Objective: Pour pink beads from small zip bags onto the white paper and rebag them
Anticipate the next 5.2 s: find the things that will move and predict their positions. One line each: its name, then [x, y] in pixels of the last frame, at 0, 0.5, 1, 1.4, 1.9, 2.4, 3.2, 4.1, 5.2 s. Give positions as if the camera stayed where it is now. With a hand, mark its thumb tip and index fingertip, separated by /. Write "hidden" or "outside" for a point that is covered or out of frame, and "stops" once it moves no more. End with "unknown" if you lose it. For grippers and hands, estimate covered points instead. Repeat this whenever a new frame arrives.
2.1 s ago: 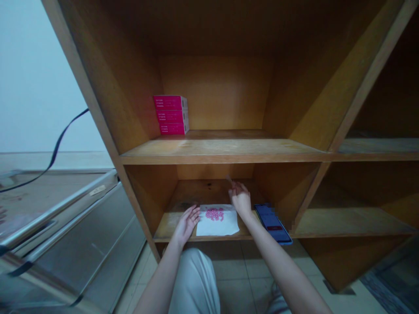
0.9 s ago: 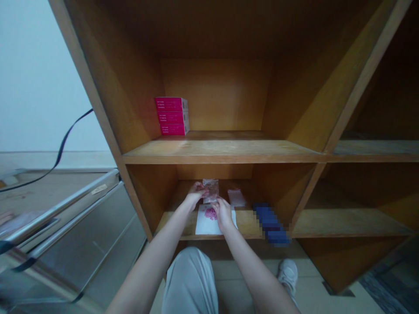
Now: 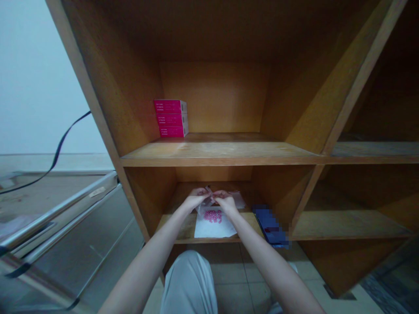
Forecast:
small clear zip bag: [207, 200] [201, 209] [194, 218] [194, 219] [192, 220] [193, 220] [199, 208] [199, 206] [197, 210]
left hand: [211, 194]/[211, 195] [207, 201]/[208, 204] [205, 207]/[204, 211] [205, 210]/[205, 213] [202, 209]/[202, 214] [199, 210]/[198, 214] [198, 204]/[199, 209] [203, 211]/[201, 202] [200, 214]/[196, 206]
right hand: [214, 197]/[214, 195] [210, 203]/[208, 206] [204, 212]/[202, 209] [205, 211]/[205, 212] [205, 211]/[203, 215] [205, 212]/[202, 216] [204, 209]/[196, 210] [211, 203]/[208, 202] [216, 217]/[217, 219]

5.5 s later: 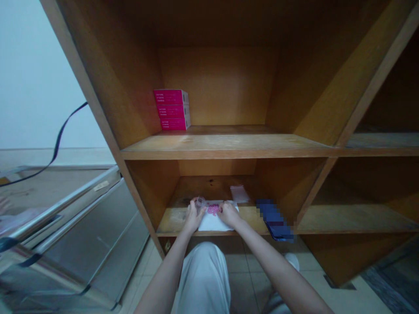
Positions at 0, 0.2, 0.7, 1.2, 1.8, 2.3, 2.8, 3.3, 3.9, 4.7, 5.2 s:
right hand: [221, 211]/[220, 213] [221, 210]/[219, 212] [220, 200]/[219, 201] [204, 197]/[203, 198] [201, 202]/[200, 203] [201, 202]/[200, 205] [225, 200]/[221, 199] [227, 205]/[224, 205] [225, 206]/[222, 205] [216, 197]/[214, 197] [201, 199]/[200, 203]

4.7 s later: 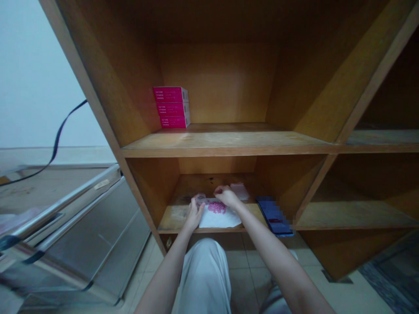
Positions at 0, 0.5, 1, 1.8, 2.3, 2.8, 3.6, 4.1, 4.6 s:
right hand: [216, 194]/[214, 194] [201, 197]/[201, 200] [227, 206]/[224, 209] [217, 194]/[215, 194] [209, 193]/[205, 194] [223, 208]/[225, 210] [219, 195]/[220, 196] [212, 191]/[209, 193] [225, 209]/[227, 211]

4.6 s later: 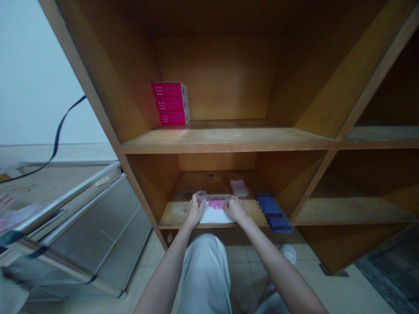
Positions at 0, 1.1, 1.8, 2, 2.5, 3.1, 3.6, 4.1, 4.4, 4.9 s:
right hand: [225, 205]/[226, 207] [224, 197]/[222, 198] [228, 203]/[226, 204] [219, 189]/[217, 189] [216, 189]/[212, 189] [228, 200]/[226, 202] [224, 194]/[221, 194] [203, 193]/[201, 195] [203, 196]/[203, 201] [208, 193]/[207, 197]

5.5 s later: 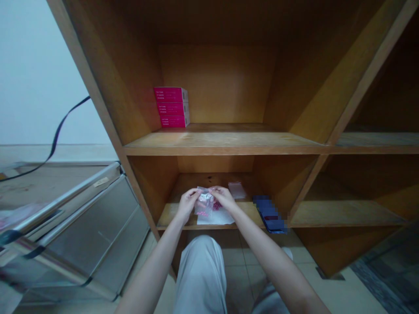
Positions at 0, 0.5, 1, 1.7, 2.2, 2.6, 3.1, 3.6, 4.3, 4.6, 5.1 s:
small clear zip bag: [204, 202] [207, 205] [207, 208] [208, 207] [208, 208] [208, 203] [207, 203] [193, 195] stops
left hand: [201, 193]/[203, 193] [202, 194]/[204, 195] [207, 195]/[207, 195] [206, 197]/[206, 198] [203, 201]/[204, 200] [202, 205]/[206, 200] [204, 210]/[205, 204] [192, 200]/[191, 193] [193, 205]/[195, 201] stops
right hand: [210, 191]/[208, 191] [210, 193]/[209, 196] [211, 194]/[209, 196] [210, 196]/[208, 197] [212, 200]/[209, 201] [216, 194]/[211, 197] [221, 192]/[214, 190] [230, 198]/[227, 198] [230, 200]/[227, 199] [229, 200]/[227, 199] [237, 194]/[234, 191]

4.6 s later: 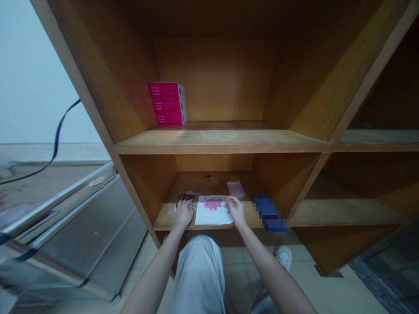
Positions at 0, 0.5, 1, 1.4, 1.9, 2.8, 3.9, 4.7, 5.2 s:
small clear zip bag: [236, 188] [236, 188] [234, 186] [233, 185] [223, 178] [205, 202] [202, 200] [200, 199] [199, 204]
left hand: [191, 204]/[194, 200] [193, 203]/[193, 198] [193, 203]/[193, 198] [193, 202]/[193, 196] [194, 198]/[195, 193] [201, 195]/[203, 196] [202, 198]/[201, 203] [200, 199]/[201, 203] [204, 215]/[207, 196]
right hand: [228, 199]/[226, 198] [236, 193]/[233, 190] [232, 194]/[234, 185] [237, 190]/[236, 188] [234, 181]/[231, 180] [214, 198]/[213, 193] [207, 200]/[205, 203] [205, 203]/[199, 202] [202, 207]/[200, 206]

